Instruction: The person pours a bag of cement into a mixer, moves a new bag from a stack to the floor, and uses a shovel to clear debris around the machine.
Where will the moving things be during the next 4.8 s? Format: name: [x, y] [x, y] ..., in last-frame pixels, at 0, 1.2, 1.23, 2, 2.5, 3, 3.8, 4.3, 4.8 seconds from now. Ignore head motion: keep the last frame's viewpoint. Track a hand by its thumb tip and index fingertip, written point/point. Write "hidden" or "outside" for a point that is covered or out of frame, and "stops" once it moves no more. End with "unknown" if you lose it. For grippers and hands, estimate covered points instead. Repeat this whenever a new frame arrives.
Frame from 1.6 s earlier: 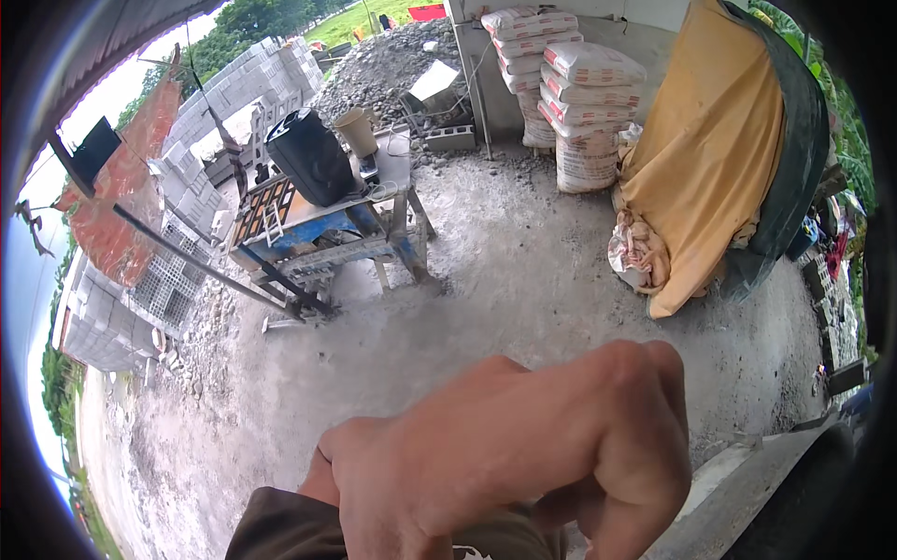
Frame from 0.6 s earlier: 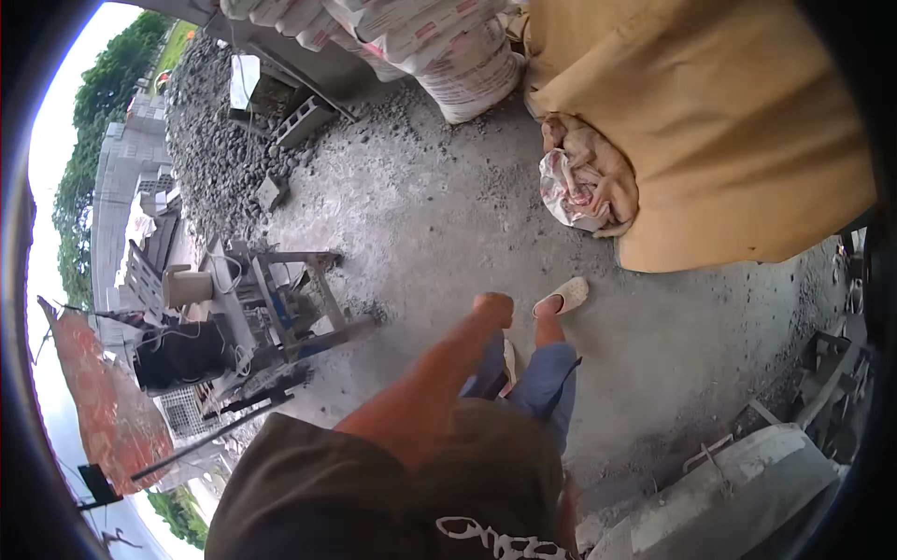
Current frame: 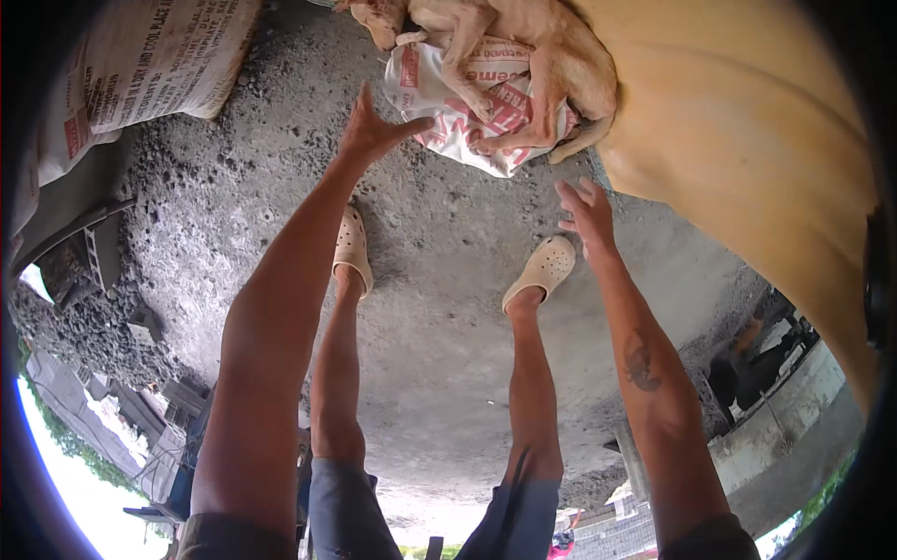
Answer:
partly used white and red cement bag: [474, 112] [467, 139] [469, 146] [449, 349] outside hidden [741, 555] stops
left hand: [428, 133]/[361, 90] [429, 155]/[421, 151] [429, 167]/[420, 162] [417, 390]/[411, 379] outside unknown
right hand: [558, 185]/[575, 183] [527, 186]/[529, 179] [528, 191]/[530, 185] [528, 356]/[523, 355] outside outside outside outside/[728, 554] outside

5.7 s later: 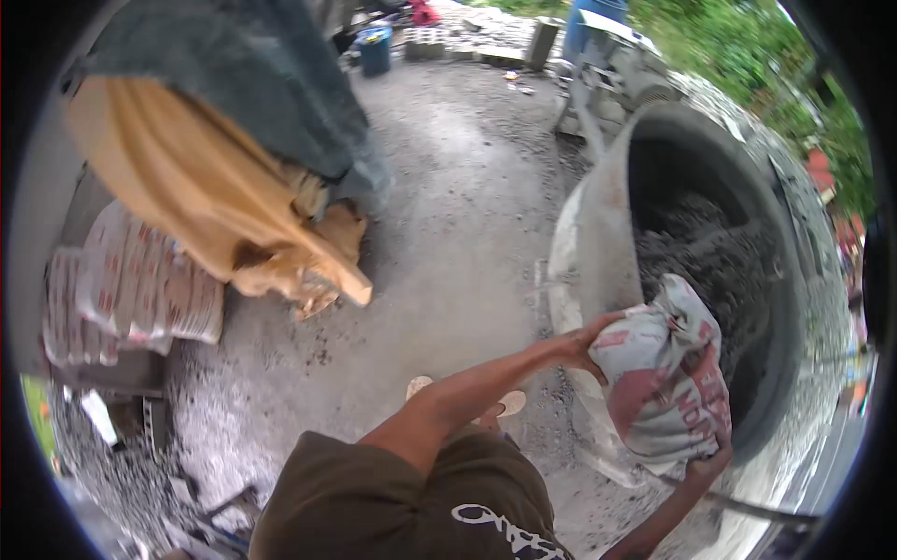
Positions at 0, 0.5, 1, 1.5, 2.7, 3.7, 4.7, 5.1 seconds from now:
partly used white and red cement bag: [667, 378] [670, 387] [681, 383] [727, 350] [747, 267] [749, 294] [845, 270] [847, 259]
left hand: [601, 387]/[624, 314] [623, 390]/[628, 325] [655, 376]/[652, 325] [747, 292]/[745, 283] [755, 213]/[747, 218] [798, 255]/[795, 256] unknown
right hand: [702, 444]/[715, 428] [724, 425]/[722, 416] [657, 461]/[693, 442] [722, 401]/[720, 396] [785, 302]/[788, 318] [739, 328]/[731, 330] unknown

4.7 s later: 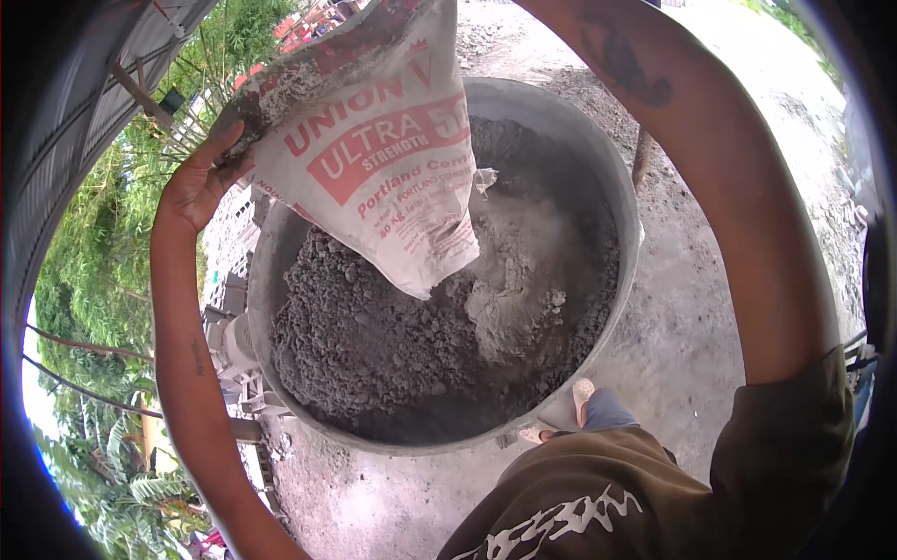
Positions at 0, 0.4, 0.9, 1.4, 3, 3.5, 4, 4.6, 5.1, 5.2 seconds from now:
partly used white and red cement bag: [378, 140] [367, 154] [287, 173] [216, 300] [293, 317] [279, 354] [222, 439] outside [492, 528] [512, 531]
left hand: [231, 130]/[236, 125] [190, 136]/[189, 150] [78, 200]/[95, 216] unknown
right hand: outside outside outside outside [302, 182]/[311, 173] [275, 209]/[291, 199] [171, 272]/[170, 264] [372, 509]/[366, 502] [478, 502]/[474, 494] [503, 515]/[498, 506]

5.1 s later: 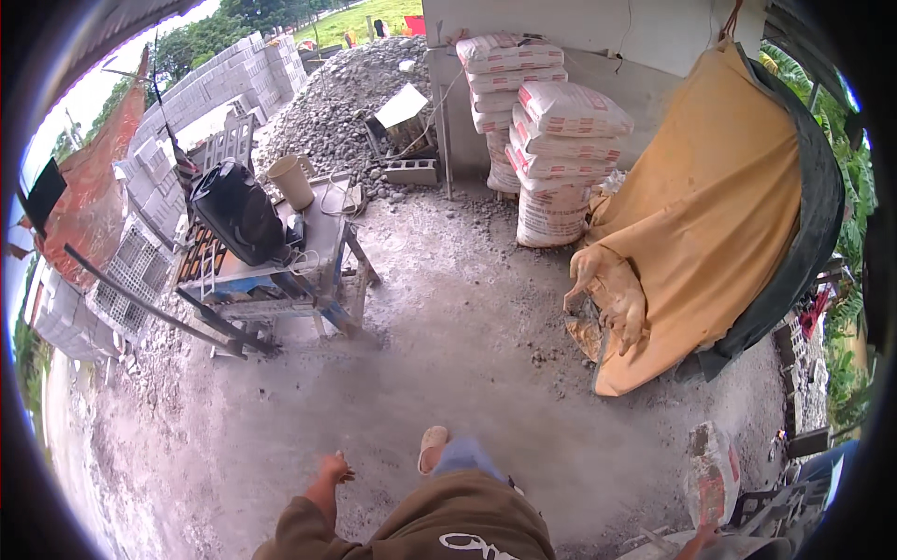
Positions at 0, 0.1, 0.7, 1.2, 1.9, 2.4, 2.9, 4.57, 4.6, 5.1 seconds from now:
partly used white and red cement bag: [711, 476] [701, 475] [640, 511] [581, 516] [557, 515] [545, 537] [577, 507] [622, 417] stops
left hand: [341, 450]/[348, 465] [339, 454]/[343, 464] [359, 367]/[359, 367] [320, 404]/[328, 420] [385, 369]/[386, 383] [369, 402]/[372, 417] [351, 429]/[358, 442] [399, 327]/[396, 346] [399, 311]/[398, 331] [434, 249]/[439, 269]
right hand: [719, 512]/[716, 516] [709, 501]/[705, 506] [653, 551]/[650, 559] [599, 556]/[597, 559] outside outside [622, 525]/[615, 528] [562, 452]/[560, 456] [568, 430]/[566, 435] [516, 488]/[513, 495]

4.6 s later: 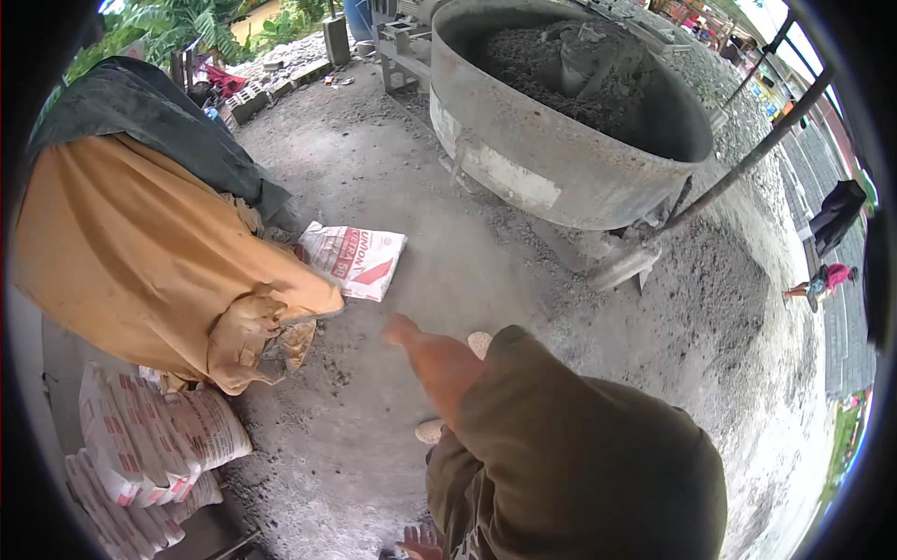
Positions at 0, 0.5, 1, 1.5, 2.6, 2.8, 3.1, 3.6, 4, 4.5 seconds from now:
full white and red cement bag: [109, 434] [109, 434] [109, 434] [109, 434] [109, 434] [109, 434] [109, 434] [115, 429] [121, 433] [139, 441]
left hand: [395, 542]/[412, 528] [316, 543]/[329, 526] outside/[262, 552] [171, 530]/[180, 519] [130, 483]/[130, 494] [130, 485]/[133, 497] [131, 485]/[132, 496] [132, 486]/[133, 496] [129, 483]/[139, 488] [135, 504]/[138, 500]
right hand: [397, 330]/[403, 327] [480, 337]/[486, 333] [201, 390]/[205, 387] [103, 464]/[93, 460] [61, 358]/[56, 343] [50, 329]/[50, 317] [67, 320]/[70, 313] [85, 375]/[97, 365] [78, 381]/[92, 375] [104, 387]/[124, 379]

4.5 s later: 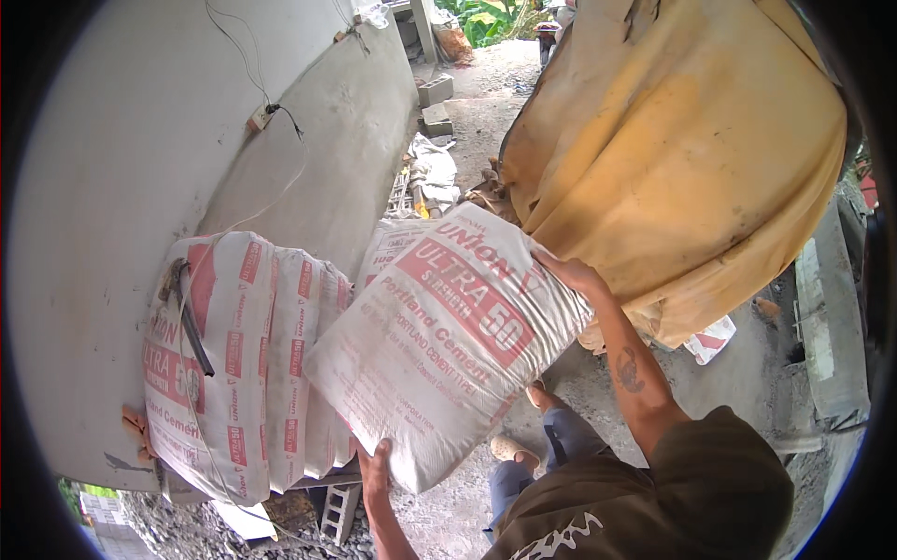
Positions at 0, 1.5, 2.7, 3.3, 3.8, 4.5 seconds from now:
full white and red cement bag: [448, 343] [501, 404] [658, 424] [658, 424] [630, 421] [673, 428]
left hand: [384, 442]/[357, 419] [552, 411]/[508, 386] [704, 379]/[683, 387] [696, 386]/[679, 397] [627, 382]/[613, 388] [667, 397]/[657, 397]
right hand: [538, 252]/[557, 269] [613, 410]/[595, 425] outside [690, 481]/[682, 479] [628, 469]/[613, 469] [676, 463]/[659, 474]

